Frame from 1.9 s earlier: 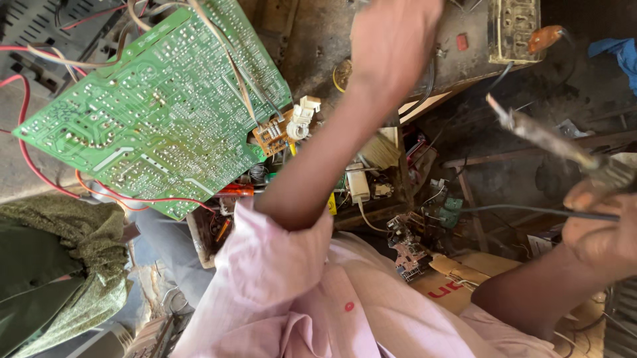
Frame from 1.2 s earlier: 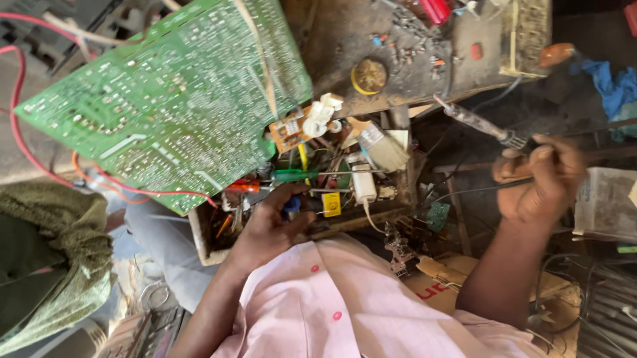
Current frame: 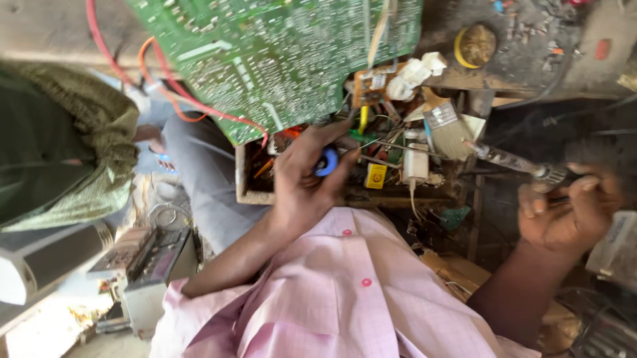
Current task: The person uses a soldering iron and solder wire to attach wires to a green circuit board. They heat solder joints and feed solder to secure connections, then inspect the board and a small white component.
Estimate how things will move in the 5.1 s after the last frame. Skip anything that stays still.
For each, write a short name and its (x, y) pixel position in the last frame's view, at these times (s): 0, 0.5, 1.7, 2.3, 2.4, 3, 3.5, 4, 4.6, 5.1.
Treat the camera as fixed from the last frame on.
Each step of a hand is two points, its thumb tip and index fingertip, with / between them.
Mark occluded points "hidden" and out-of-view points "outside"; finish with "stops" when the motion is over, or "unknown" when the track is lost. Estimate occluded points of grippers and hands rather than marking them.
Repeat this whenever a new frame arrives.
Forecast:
soldering iron: (535, 171) (632, 201) outside outside outside outside outside outside outside hidden
blue solder wire spool: (325, 161) (553, 218) outside outside outside outside outside (636, 158) (627, 195) outside
left hand: (348, 162)/(340, 135) (584, 212)/(584, 191) outside outside outside outside outside (636, 150)/outside (625, 190)/outside outside
right hand: (581, 184)/(565, 188) outside outside outside outside outside outside outside outside outside

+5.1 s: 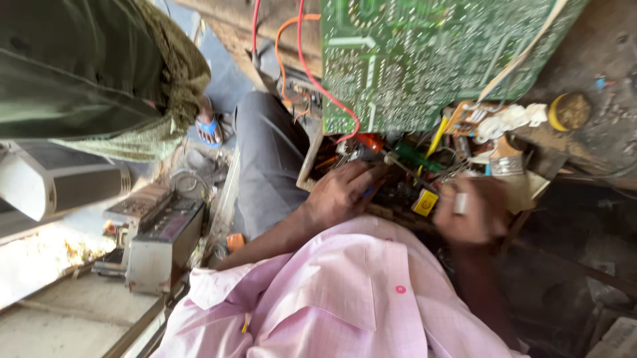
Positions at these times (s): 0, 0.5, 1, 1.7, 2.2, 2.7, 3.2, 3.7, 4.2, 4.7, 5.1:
blue solder wire spool: (367, 192) (468, 114) (517, 36) (603, 55) outside outside outside (612, 125) (594, 179) (594, 196) (621, 140)
large green circuit board: (433, 50) (433, 50) (433, 50) outside outside outside (594, 26) stops
small orange board with white socket: (493, 120) (493, 120) (493, 120) (493, 120) outside outside outside stops
left hand: (378, 187)/(385, 163) (497, 103)/(481, 85) (546, 25)/outside (616, 46)/(621, 18) outside outside outside (627, 119)/(623, 102) (607, 172)/(602, 158) (604, 189)/(600, 177) (631, 134)/(629, 123)
right hand: (462, 181)/(469, 173) (538, 126)/(544, 117) (592, 58)/(601, 48) outside outside outside outside outside outside outside outside

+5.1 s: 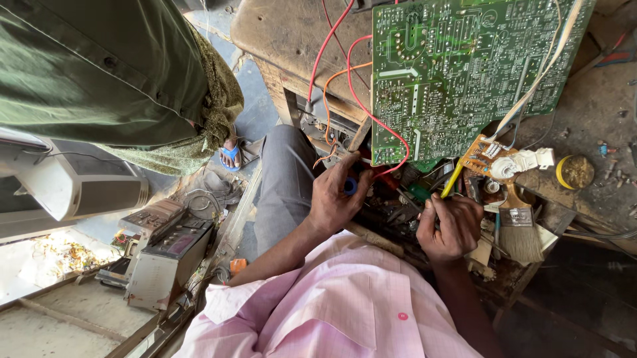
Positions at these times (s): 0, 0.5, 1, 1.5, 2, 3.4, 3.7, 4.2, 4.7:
blue solder wire spool: (349, 186) (353, 150) (343, 126) (317, 105) (273, 79) (264, 49) (266, 29) (251, 1) outside
left hand: (367, 178)/(355, 157) (373, 140)/(363, 118) (364, 124)/(353, 91) (339, 93)/(326, 64) (298, 66)/(282, 39) (285, 37)/(270, 10) (289, 15)/outside outside outside
right hand: (429, 202)/(431, 197) (379, 164)/(427, 129) (354, 134)/(357, 127) (381, 129)/(388, 105) (350, 97)/(348, 110) (313, 59)/(316, 34) outside outside (271, 4)/outside

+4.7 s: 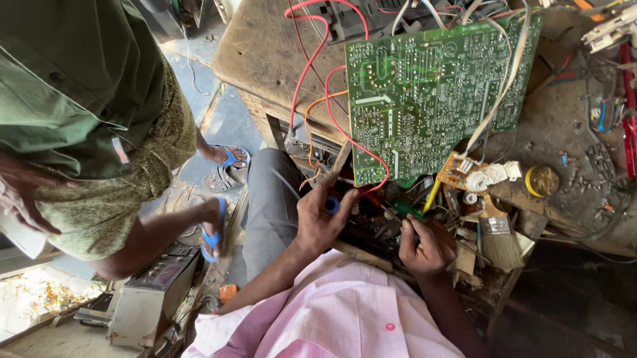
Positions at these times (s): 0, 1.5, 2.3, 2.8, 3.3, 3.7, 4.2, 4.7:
blue solder wire spool: (331, 205) (162, 307) outside outside (112, 353) (78, 326) (56, 352) outside
round yellow flux tin: (541, 181) (541, 181) (541, 181) (439, 245) (235, 306) (170, 288) (133, 316) (265, 330)
left hand: (355, 193)/(337, 172) (178, 305)/(185, 291) outside outside/(181, 349) (145, 341)/(135, 330) (105, 313)/(95, 300) (82, 338)/(71, 325) outside/(81, 357)
right hand: (411, 217)/(414, 214) (208, 292)/(204, 288) (406, 300)/(435, 288) (411, 290)/(432, 282) (192, 335)/(200, 335) (141, 307)/(123, 307) (117, 334)/(92, 339) (248, 340)/outside

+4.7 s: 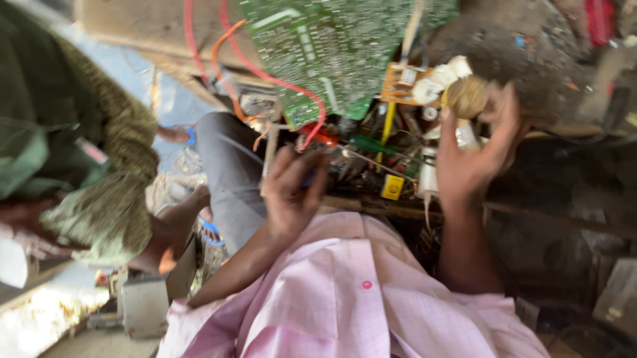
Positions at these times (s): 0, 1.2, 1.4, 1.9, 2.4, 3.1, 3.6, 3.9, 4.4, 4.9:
soldering iron: (621, 92) (622, 194) (630, 224) (587, 285) (538, 248) (534, 241) (527, 282) (515, 287) (554, 276) (576, 312)
blue solder wire spool: (308, 180) (305, 288) (320, 289) (321, 305) (309, 304) (308, 297) (291, 318) (278, 331) (258, 346) outside
round yellow flux tin: (465, 97) (480, 230) stops
left hand: (329, 163)/(326, 154) (314, 267)/(313, 266) (330, 268)/(329, 268) (330, 287)/(329, 285) (317, 283)/(317, 282) (315, 278)/(314, 276) (302, 298)/(299, 298) (290, 309)/(287, 310) (272, 327)/(266, 326) outside
right hand: (448, 114)/(505, 91) (615, 239)/(626, 244) (632, 268)/outside (616, 342)/(622, 336) (569, 301)/(571, 298) (560, 290)/(560, 285) (557, 339)/(547, 330) (540, 352)/(531, 338) outside/(560, 350) outside

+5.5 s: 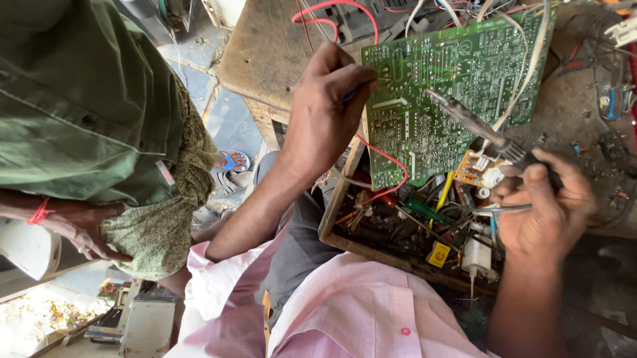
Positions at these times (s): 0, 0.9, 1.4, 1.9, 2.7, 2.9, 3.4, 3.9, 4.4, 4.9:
soldering iron: (501, 143) (446, 185) (470, 228) (481, 281) (444, 347) (434, 352) (422, 351) (418, 343) outside outside
blue solder wire spool: (349, 95) hidden hidden hidden hidden hidden hidden outside outside outside
left hand: (371, 85)/(369, 76) (333, 130)/(327, 125) (355, 202)/(362, 194) (377, 269)/(386, 260) (335, 342)/(345, 337) (326, 346)/(334, 342) (317, 347)/(326, 342) (297, 349)/(293, 350) outside outside
right hand: (533, 169)/(535, 163) (473, 210)/(476, 202) (490, 252)/(497, 246) (500, 308)/(507, 302) outside outside outside outside outside outside

